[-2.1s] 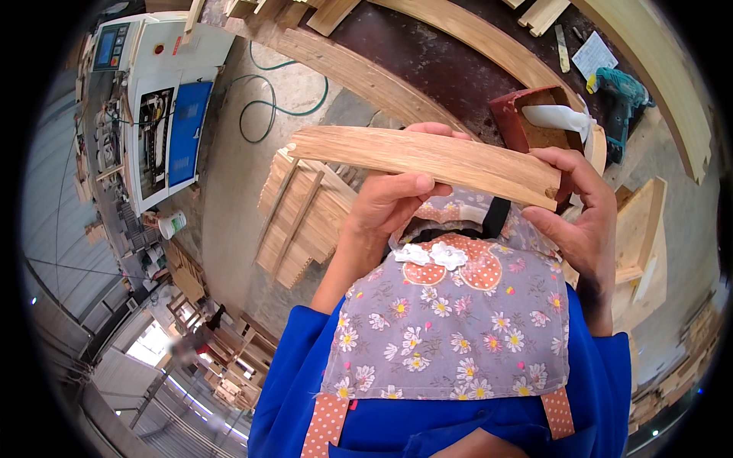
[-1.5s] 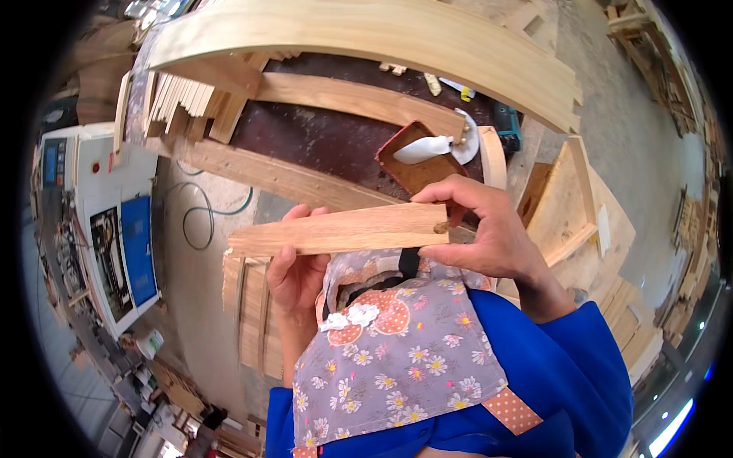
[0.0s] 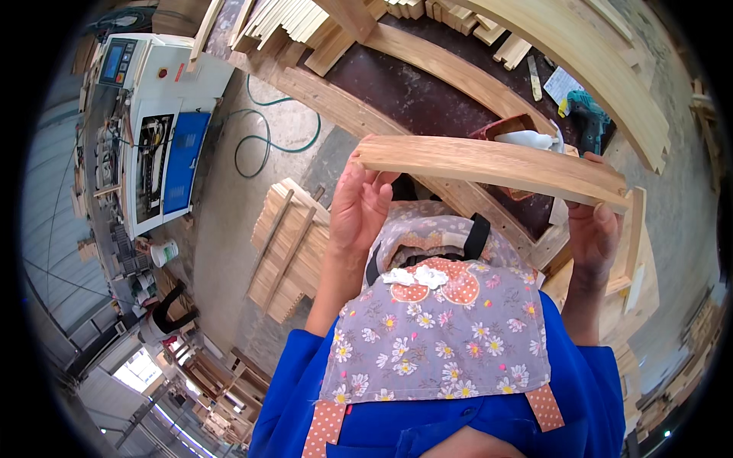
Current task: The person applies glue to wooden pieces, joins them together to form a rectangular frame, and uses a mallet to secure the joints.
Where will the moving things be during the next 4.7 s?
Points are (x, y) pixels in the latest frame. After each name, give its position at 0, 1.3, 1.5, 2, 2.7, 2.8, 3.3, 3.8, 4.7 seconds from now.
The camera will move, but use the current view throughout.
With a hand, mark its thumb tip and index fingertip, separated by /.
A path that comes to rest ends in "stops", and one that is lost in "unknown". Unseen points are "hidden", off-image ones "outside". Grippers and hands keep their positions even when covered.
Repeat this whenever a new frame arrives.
short notched wooden slat: (498, 165) (629, 185) (622, 176) (618, 185) (643, 237) (639, 245) (623, 263) (622, 240) (617, 199)
left hand: (355, 165)/(371, 138) (468, 97)/(468, 78) (499, 105)/(510, 85) (520, 121)/(524, 98) (501, 138)/(518, 114) (491, 133)/(506, 109) (510, 154)/(527, 133) (510, 158)/(526, 138) (539, 160)/(557, 142)
right hand: (605, 208)/(595, 154) (621, 192)/(633, 170) (614, 182)/(625, 159) (604, 184)/(622, 159) (596, 209)/(612, 183) (595, 219)/(614, 193) (585, 225)/(603, 201) (587, 209)/(600, 193) (602, 207)/(619, 182)

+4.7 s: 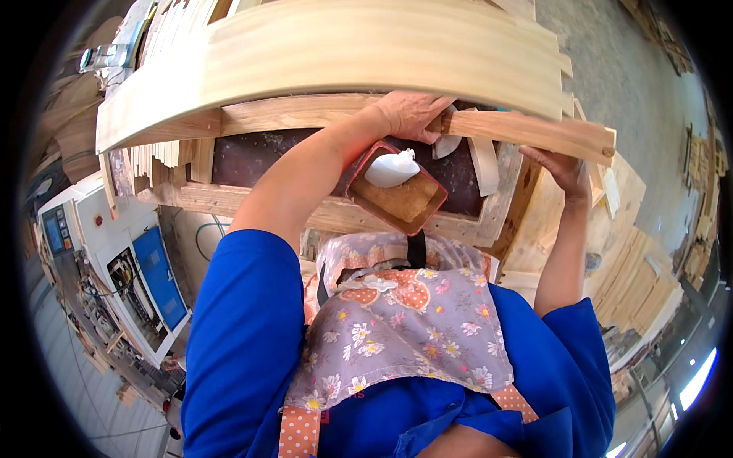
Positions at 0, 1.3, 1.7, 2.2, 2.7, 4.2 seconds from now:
short notched wooden slat: (533, 132) (574, 139) (547, 129) (540, 152) (408, 239) (327, 135)
left hand: (443, 128)/(451, 101) (439, 131)/(446, 110) (312, 127)/(311, 110) (338, 222)/(340, 186) (286, 224)/(296, 213) (146, 157)/(125, 118)
right hand: (521, 148)/(527, 114) (581, 140)/(582, 119) (573, 141)/(570, 116) (597, 190)/(593, 140) (402, 280)/(402, 212) (331, 125)/(338, 125)

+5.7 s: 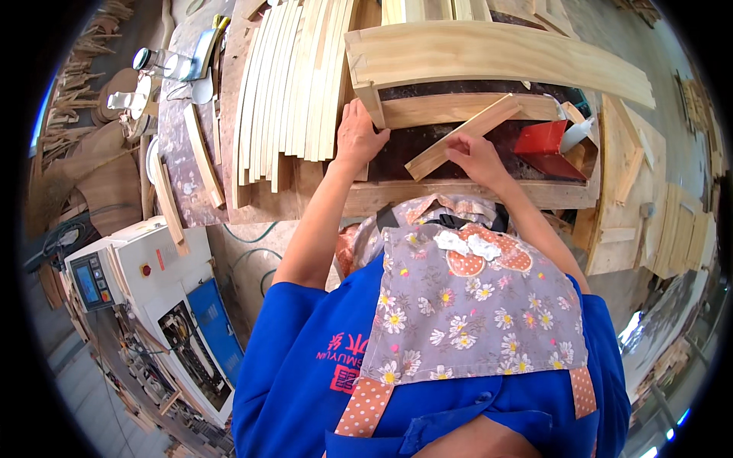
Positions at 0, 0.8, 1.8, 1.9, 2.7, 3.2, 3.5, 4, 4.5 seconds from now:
U-shaped wooden frame: (470, 54) (463, 58) (486, 52) (485, 55) (462, 53) (363, 105) (335, 95) (334, 110) (386, 115)
left hand: (385, 129)/(371, 100) (396, 74)/(375, 43) (404, 90)/(375, 33) (371, 77)/(381, 33) (323, 51)/(340, 43) (299, 25)/(323, 33) (241, 34)/(285, 35) (226, 60)/(235, 71) (262, 61)/(287, 52)
right hand: (447, 151)/(450, 141) (556, 48)/(535, 25) (575, 45)/(552, 16) (576, 45)/(557, 20) (569, 22)/(546, 1) (453, 156)/(454, 140) (460, 130)/(452, 140) (532, 62)/(520, 41) (569, 62)/(569, 40)

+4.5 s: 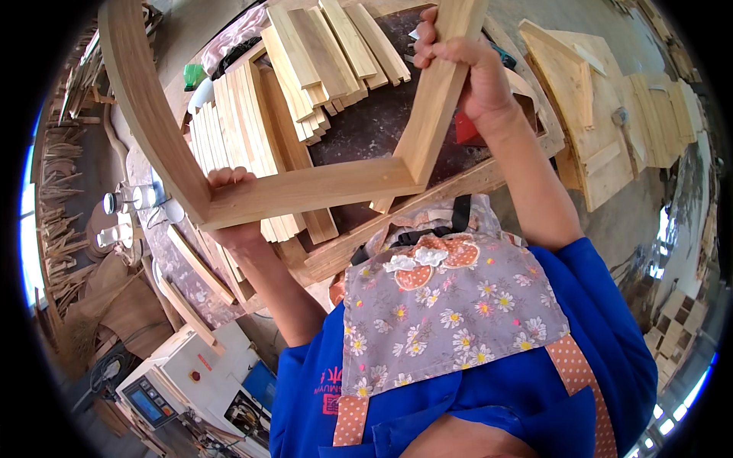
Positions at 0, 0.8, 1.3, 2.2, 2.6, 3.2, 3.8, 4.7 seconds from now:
U-shaped wooden frame: (312, 190) (320, 233) (323, 236) (308, 232) (307, 235) (316, 237) (381, 158) (380, 133)
half-round wooden block: (523, 88) (523, 88) (523, 88) (523, 88) (523, 88) hidden hidden (505, 90)
left hand: (199, 190)/(213, 175) (228, 179)/(258, 164) (236, 182)/(265, 165) (188, 186)/(214, 163) (190, 189)/(220, 165) (204, 193)/(229, 160) (186, 212)/(175, 181) (246, 179)/(209, 171)
right hand: (438, 47)/(431, 22) outside outside outside/(349, 13) outside/(341, 8) outside/(335, 10) (388, 23)/outside (532, 115)/(540, 100)

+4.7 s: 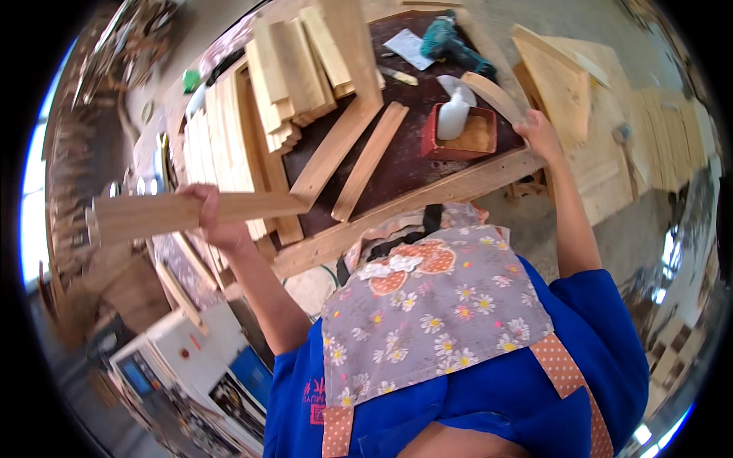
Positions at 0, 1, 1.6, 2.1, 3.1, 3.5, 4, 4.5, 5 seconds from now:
U-shaped wooden frame: (334, 149) (266, 222) (245, 243) (274, 222) (250, 226) (297, 189) (300, 198) (302, 195) (305, 187)
half-round wooden block: (493, 97) (476, 98) (476, 98) (476, 98) (476, 98) (484, 92) (542, 88) (329, 174) (342, 134)
left hand: (212, 193)/(184, 185) (310, 54)/(285, 48) (242, 180)/(193, 142) (243, 185)/(207, 161) (204, 232)/(173, 210) (245, 230)/(220, 219) (258, 236)/(235, 227) (247, 228)/(215, 223) (240, 244)/(214, 234)
right hand: (515, 124)/(527, 109) (438, 63)/(426, 35) (339, 214)/(312, 182) (298, 206)/(291, 196) (594, 75)/(571, 58) (498, 114)/(509, 90) (559, 104)/(547, 97) (340, 172)/(339, 177) (513, 166)/(488, 157)

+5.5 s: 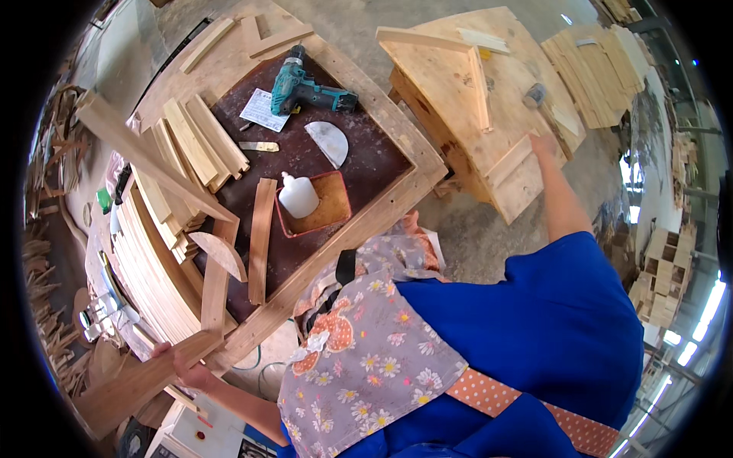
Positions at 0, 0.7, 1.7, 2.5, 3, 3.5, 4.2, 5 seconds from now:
U-shaped wooden frame: (218, 278) (216, 279) (228, 247) (214, 268) (223, 259) (232, 258) (227, 267) (224, 274)
wooden-handled mallet: (539, 105) (540, 113) (541, 103) (233, 249) (227, 217) (240, 207) (238, 203) (229, 211)
left hand: (174, 353)/(156, 345) (164, 353)/(145, 348) (199, 321)/(181, 318) (181, 132)/(122, 135) (198, 104)/(165, 101) (210, 97)/(174, 87) (196, 107)/(153, 89) (180, 120)/(139, 112)
right hand: (529, 133)/(547, 135) (545, 135)/(555, 137) (539, 120)/(534, 127) (291, 254)/(306, 246) (265, 232)/(283, 215) (273, 220)/(290, 204) (272, 214)/(288, 197) (263, 222)/(280, 203)

